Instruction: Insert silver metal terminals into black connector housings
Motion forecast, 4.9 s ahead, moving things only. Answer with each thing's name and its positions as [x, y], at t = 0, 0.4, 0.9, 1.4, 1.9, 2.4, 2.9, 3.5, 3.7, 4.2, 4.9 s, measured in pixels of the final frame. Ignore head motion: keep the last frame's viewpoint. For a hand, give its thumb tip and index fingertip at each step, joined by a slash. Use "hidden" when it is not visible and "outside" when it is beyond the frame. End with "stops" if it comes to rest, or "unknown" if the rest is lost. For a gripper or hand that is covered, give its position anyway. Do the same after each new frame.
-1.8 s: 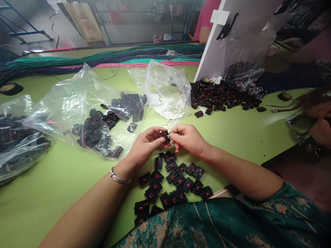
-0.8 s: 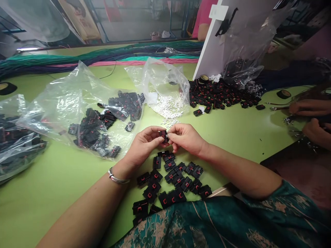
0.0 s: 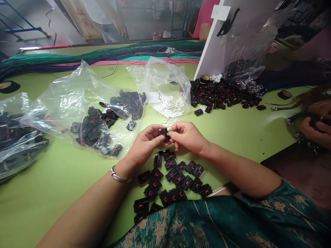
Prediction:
black connector housing: [165, 134] [165, 135] [166, 135] [163, 137] [164, 151] stops
black connector housing: hidden hidden hidden hidden hidden [133, 130] [159, 135] [162, 135] [162, 135] [163, 136] [158, 130]
left hand: [167, 137]/[166, 130] [169, 138]/[167, 132] [168, 138]/[167, 131] [169, 140]/[163, 133] [129, 124]/[129, 127] [131, 132]/[130, 137] [161, 134]/[160, 130] [162, 135]/[163, 129] [162, 135]/[163, 129] [163, 136]/[163, 130] [159, 130]/[158, 126]
right hand: [169, 135]/[170, 137] [168, 138]/[171, 137] [168, 137]/[171, 137] [164, 134]/[168, 136] [166, 143]/[166, 144] [173, 128]/[173, 130] [174, 126]/[172, 129] [165, 133]/[165, 135] [165, 133]/[165, 135] [165, 135]/[165, 135] [174, 120]/[176, 123]

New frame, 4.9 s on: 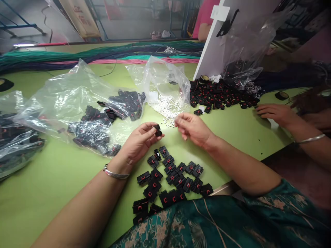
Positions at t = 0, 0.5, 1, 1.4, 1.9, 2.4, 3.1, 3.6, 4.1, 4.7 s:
black connector housing: [158, 130] [156, 129] [158, 130] [161, 133] [160, 133] [160, 131] [163, 134] stops
left hand: [159, 130]/[157, 126] [157, 127]/[155, 124] [159, 131]/[157, 124] [162, 134]/[162, 128] [162, 134]/[158, 128] [161, 133]/[158, 126] [167, 137]/[162, 130] stops
right hand: [174, 121]/[175, 124] [177, 126]/[175, 128] [172, 128]/[170, 128] [168, 131]/[166, 133] [167, 134]/[163, 134] [170, 132]/[163, 126] [168, 134]/[169, 136] [166, 133]/[168, 135] [168, 135]/[170, 138] [168, 136]/[169, 136]

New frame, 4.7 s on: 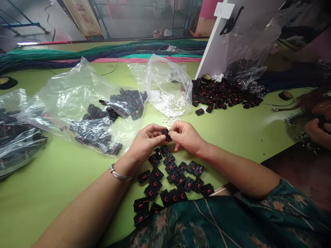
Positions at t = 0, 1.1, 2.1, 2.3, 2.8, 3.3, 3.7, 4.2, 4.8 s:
black connector housing: [166, 134] [165, 133] [169, 136] [161, 154] [166, 151] stops
black connector housing: hidden hidden hidden hidden hidden [127, 124] [138, 122] [162, 130] [166, 136]
left hand: [168, 137]/[165, 130] [167, 136]/[163, 129] [144, 124]/[139, 131] [122, 117]/[129, 116] [129, 125]/[134, 125] [129, 127]/[130, 120] [142, 129]/[143, 118] [165, 136]/[164, 124] [168, 140]/[167, 134]
right hand: [169, 135]/[171, 135] [167, 134]/[170, 134] [166, 133]/[171, 137] [163, 147]/[163, 147] [177, 125]/[169, 124] [182, 122]/[179, 125] [172, 130]/[174, 132] [174, 128]/[172, 131] [170, 131]/[169, 132]

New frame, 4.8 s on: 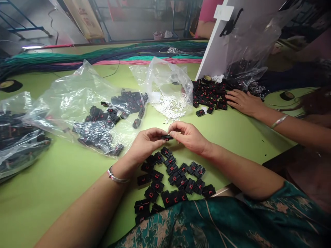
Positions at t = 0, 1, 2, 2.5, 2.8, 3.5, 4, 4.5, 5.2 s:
black connector housing: [167, 137] [165, 136] [164, 132] [157, 128] [159, 129] [165, 135] stops
left hand: [169, 141]/[168, 135] [166, 138]/[168, 129] [164, 134]/[164, 125] [159, 129]/[158, 121] [161, 131]/[162, 123] [167, 136]/[168, 128] [168, 137]/[168, 129] [167, 136]/[167, 126] [171, 137]/[169, 130]

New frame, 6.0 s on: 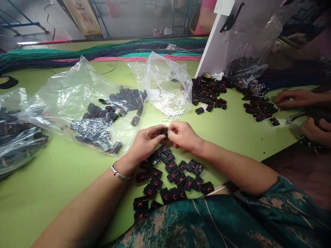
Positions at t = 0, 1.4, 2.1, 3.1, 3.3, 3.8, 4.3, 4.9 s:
black connector housing: [164, 132] [165, 133] [168, 134] [167, 150] stops
black connector housing: hidden hidden hidden [123, 115] [144, 121] [162, 131] stops
left hand: [169, 136]/[169, 129] [168, 136]/[167, 128] [149, 127]/[142, 133] [122, 120]/[126, 117] [147, 126]/[150, 118] [163, 134]/[166, 125] [165, 135]/[167, 127] [167, 135]/[165, 127]
right hand: [167, 135]/[170, 135] [168, 134]/[170, 134] [167, 133]/[173, 136] [172, 123]/[171, 125] [170, 124]/[170, 126] [170, 131]/[170, 133] stops

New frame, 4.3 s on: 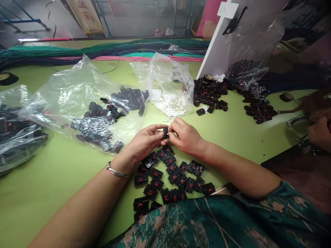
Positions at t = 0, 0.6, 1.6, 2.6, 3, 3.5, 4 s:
black connector housing: [165, 132] [166, 133] [159, 126] [162, 128] [164, 129] [162, 129] [161, 126]
left hand: [167, 135]/[168, 127] [169, 135]/[167, 127] [162, 128]/[160, 121] [163, 130]/[163, 123] [166, 132]/[165, 124] [164, 131]/[161, 124] [163, 129]/[160, 121]
right hand: [170, 133]/[171, 135] [171, 133]/[172, 135] [177, 126]/[176, 129] [171, 126]/[169, 129] [169, 128]/[168, 129] [168, 132]/[165, 133] [173, 127]/[166, 121]

